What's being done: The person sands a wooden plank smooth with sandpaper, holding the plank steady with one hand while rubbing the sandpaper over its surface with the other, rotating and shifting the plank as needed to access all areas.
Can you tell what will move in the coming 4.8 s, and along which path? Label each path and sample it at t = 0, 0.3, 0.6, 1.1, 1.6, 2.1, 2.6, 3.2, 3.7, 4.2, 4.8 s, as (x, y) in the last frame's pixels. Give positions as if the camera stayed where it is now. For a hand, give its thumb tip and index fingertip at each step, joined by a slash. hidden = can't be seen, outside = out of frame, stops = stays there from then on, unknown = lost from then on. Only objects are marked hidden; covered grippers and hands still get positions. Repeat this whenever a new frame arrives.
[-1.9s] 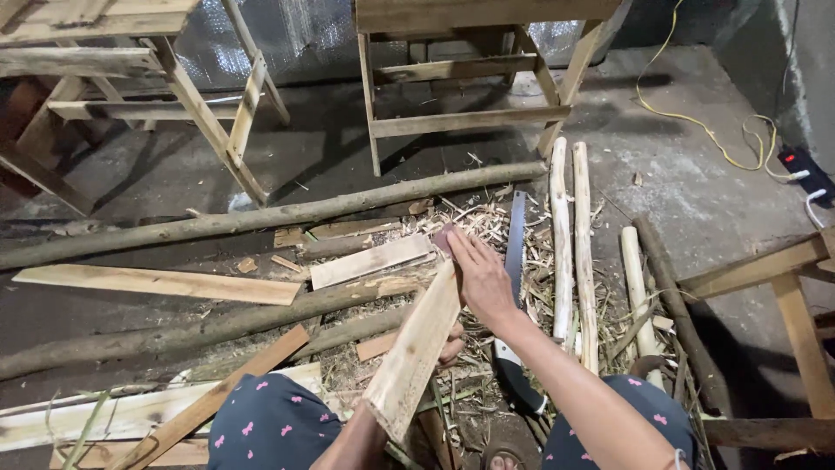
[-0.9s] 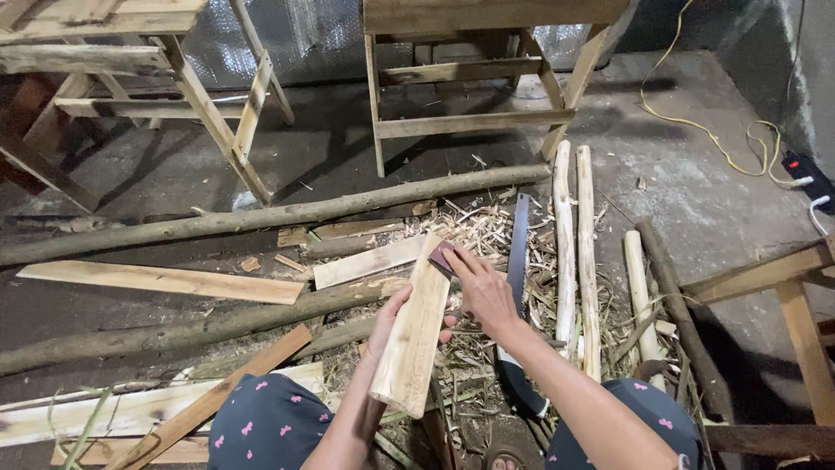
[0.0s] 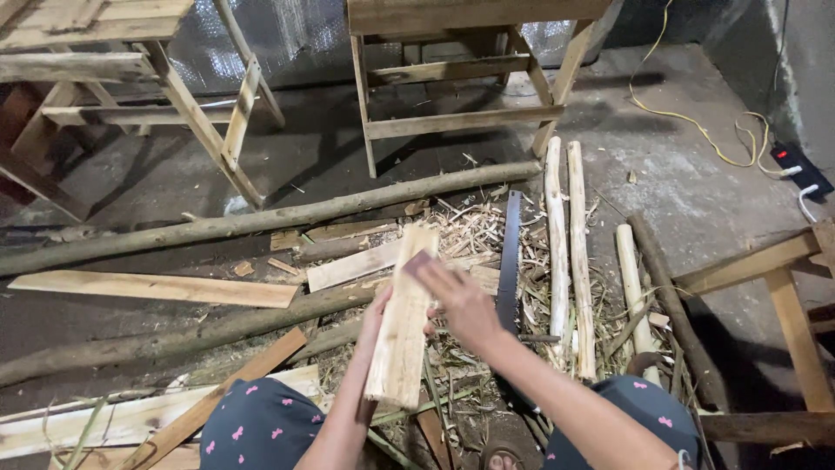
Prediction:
maroon sandpaper piece: (421, 268) (411, 283) (413, 285) (406, 295) (423, 270) (459, 239) (440, 254) (425, 272) (452, 241) (457, 232) (429, 267)
left hand: (394, 285)/(417, 287) (394, 286)/(412, 285) (391, 290)/(404, 283) (376, 275)/(408, 281) (393, 283)/(424, 292) (405, 286)/(437, 300) (399, 290)/(428, 304) (394, 277)/(426, 290) (405, 289)/(438, 310) (408, 292)/(441, 306) (396, 281)/(428, 287)
right hand: (420, 307)/(421, 267) (416, 331)/(404, 283) (419, 326)/(409, 282) (428, 310)/(403, 291) (454, 283)/(425, 269) (483, 262)/(461, 238) (471, 275)/(437, 250) (460, 295)/(425, 272) (477, 273)/(451, 239) (473, 258)/(459, 230) (462, 280)/(428, 263)

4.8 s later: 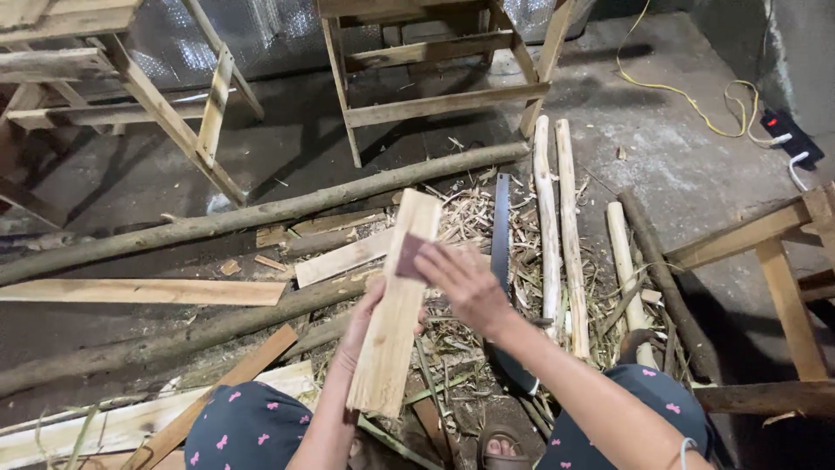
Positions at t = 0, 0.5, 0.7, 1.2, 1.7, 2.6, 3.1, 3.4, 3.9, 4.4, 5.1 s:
short pale wooden plank: (395, 304) (407, 311) (399, 302) (400, 309) (395, 305) (398, 303) (406, 309) (409, 309) (385, 293) (388, 298) (377, 294)
maroon sandpaper piece: (416, 258) (447, 225) (401, 275) (407, 259) (394, 299) (418, 248) (421, 259) (425, 259) (402, 303) (405, 292) (400, 315)
left hand: (383, 274)/(416, 278) (398, 279)/(434, 299) (386, 276)/(427, 292) (386, 283)/(415, 287) (384, 278)/(415, 286) (371, 266)/(423, 285) (408, 303)/(407, 277) (393, 284)/(417, 292) (363, 273)/(381, 270) (371, 280)/(383, 278) (358, 272)/(379, 271)
right hand: (450, 269)/(415, 254) (467, 248)/(447, 223) (431, 296)/(398, 277) (428, 268)/(407, 255) (416, 308)/(388, 297) (445, 257)/(414, 242) (450, 279)/(417, 247) (446, 275)/(422, 248) (411, 307)/(388, 298) (406, 299)/(390, 283) (406, 322)/(380, 307)

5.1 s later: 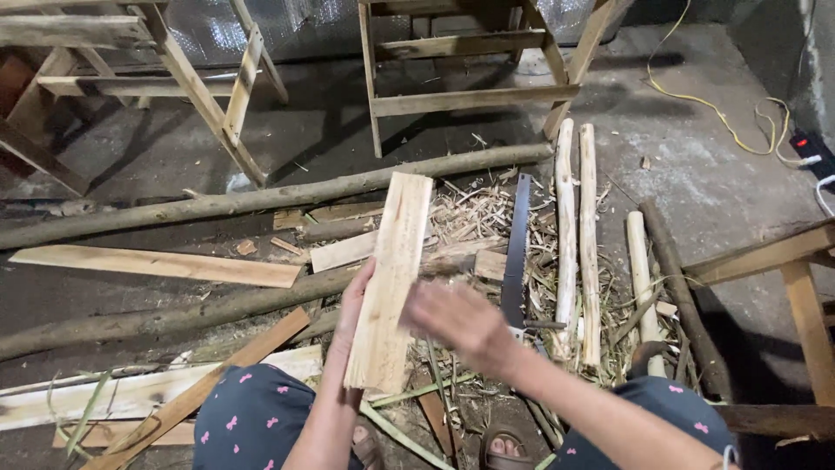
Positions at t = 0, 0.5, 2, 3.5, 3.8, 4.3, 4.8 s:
short pale wooden plank: (391, 283) (405, 287) (420, 284) (404, 329) (409, 327) (406, 328) (399, 320)
maroon sandpaper piece: (416, 307) (427, 282) (447, 251) (463, 237) (471, 231) (459, 236) (420, 301)
left hand: (374, 260)/(394, 260) (385, 260)/(417, 267) (429, 299)/(418, 264) (403, 278)/(429, 284) (404, 269)/(444, 299) (395, 260)/(443, 302) (391, 272)/(423, 271)
right hand: (421, 314)/(397, 297) (428, 292)/(412, 279) (473, 272)/(436, 246) (471, 253)/(452, 239) (483, 243)/(465, 226) (476, 247)/(453, 226) (435, 320)/(414, 304)

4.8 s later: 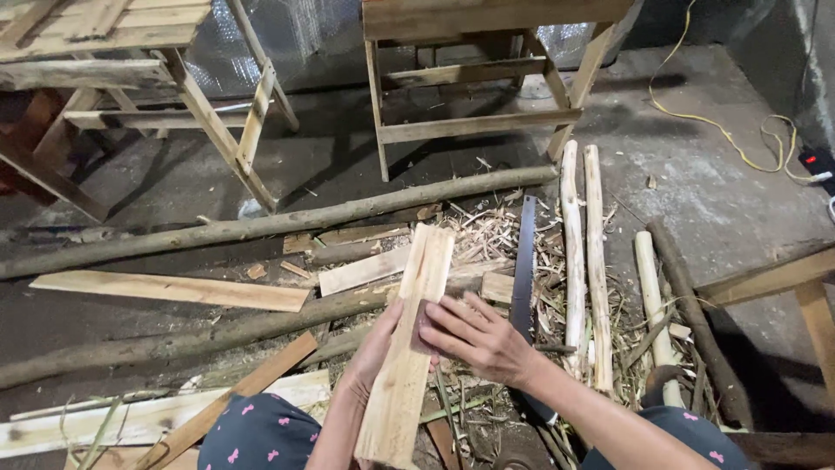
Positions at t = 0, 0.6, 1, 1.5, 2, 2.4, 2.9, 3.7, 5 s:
short pale wooden plank: (408, 346) (421, 357) (412, 348) (417, 357) (413, 345) (413, 352) (415, 358) (383, 275) (422, 354)
maroon sandpaper piece: (429, 326) (497, 241) (443, 313) (467, 265) (437, 318) (440, 306) (469, 261) (485, 285) (464, 275)
left hand: (400, 298)/(432, 297) (417, 311)/(442, 309) (400, 300)/(428, 296) (412, 300)/(446, 329) (421, 301)/(432, 295) (407, 304)/(427, 300) (413, 305)/(442, 324) (426, 308)/(415, 270) (423, 313)/(456, 322)
right hand: (444, 345)/(423, 330) (506, 254)/(498, 230) (453, 319)/(428, 306) (468, 281)/(451, 263) (450, 318)/(421, 312) (446, 315)/(424, 298) (478, 274)/(462, 254) (488, 291)/(481, 288) (465, 285)/(456, 265)

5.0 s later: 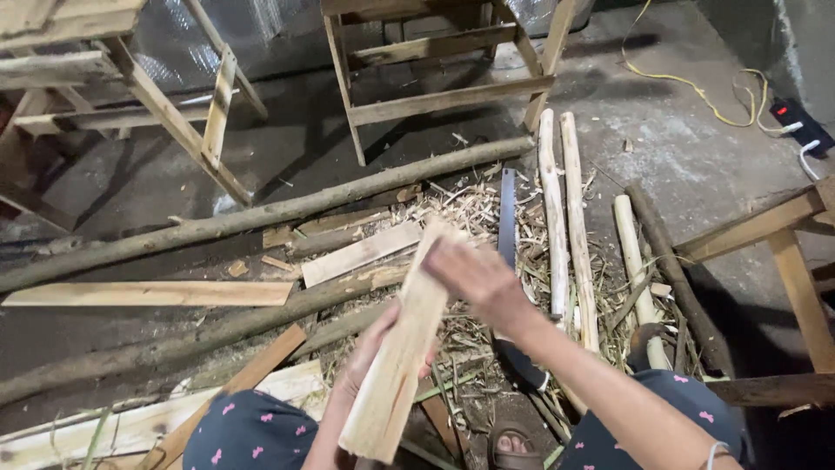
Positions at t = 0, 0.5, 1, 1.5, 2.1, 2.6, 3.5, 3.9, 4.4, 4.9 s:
short pale wooden plank: (403, 342) (407, 342) (407, 346) (406, 349) (413, 343) (410, 336) (403, 317) (397, 316) stops
maroon sandpaper piece: (438, 258) (440, 260) (444, 247) (443, 246) (462, 228) (452, 231) (433, 261) (429, 265) (430, 265) (415, 282)
left hand: (400, 301)/(435, 306) (401, 304)/(438, 312) (406, 307)/(440, 321) (407, 303)/(444, 315) (412, 311)/(442, 314) (391, 297)/(441, 315) (387, 294)/(403, 295) (362, 281)/(418, 286) (371, 280)/(421, 295) (370, 285)/(413, 295)
right hand: (441, 269)/(429, 250) (436, 265)/(432, 250) (446, 264)/(436, 233) (440, 256)/(428, 241) (474, 262)/(455, 212) (478, 255)/(444, 223) (464, 281)/(426, 252) (452, 285)/(419, 257) (452, 284)/(420, 260) (422, 319)/(408, 279)

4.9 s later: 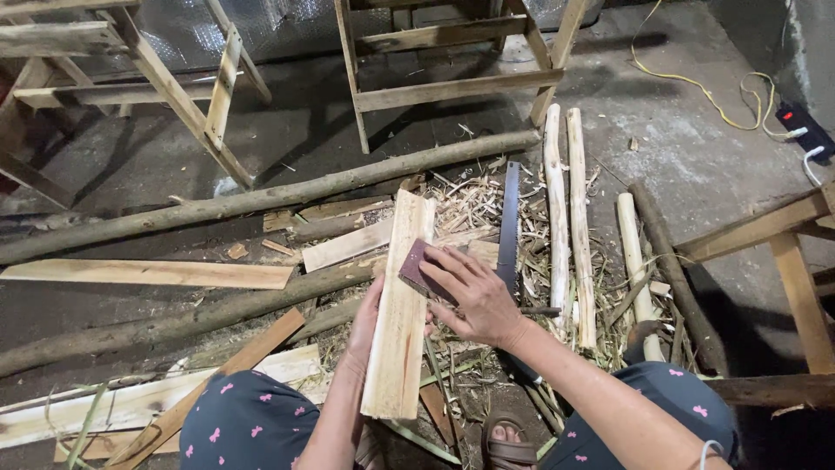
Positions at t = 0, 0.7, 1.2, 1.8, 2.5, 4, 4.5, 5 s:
short pale wooden plank: (402, 305) (403, 305) (406, 312) (399, 314) (402, 312) (424, 337) (417, 279) (401, 188)
maroon sandpaper piece: (423, 268) (420, 292) (428, 270) (417, 288) (422, 291) (455, 232) (433, 245) (419, 224)
left hand: (376, 268)/(419, 280) (388, 273)/(419, 276) (387, 275)/(413, 276) (396, 269)/(436, 295) (392, 273)/(427, 293) (419, 275)/(461, 302) (397, 245)/(429, 261) (382, 161)/(421, 175)
right hand: (428, 305)/(416, 264) (428, 316)/(412, 284) (432, 302)/(423, 259) (441, 293)/(410, 281) (441, 300)/(416, 273) (464, 255)/(459, 223) (443, 273)/(434, 236) (429, 256)/(421, 214)

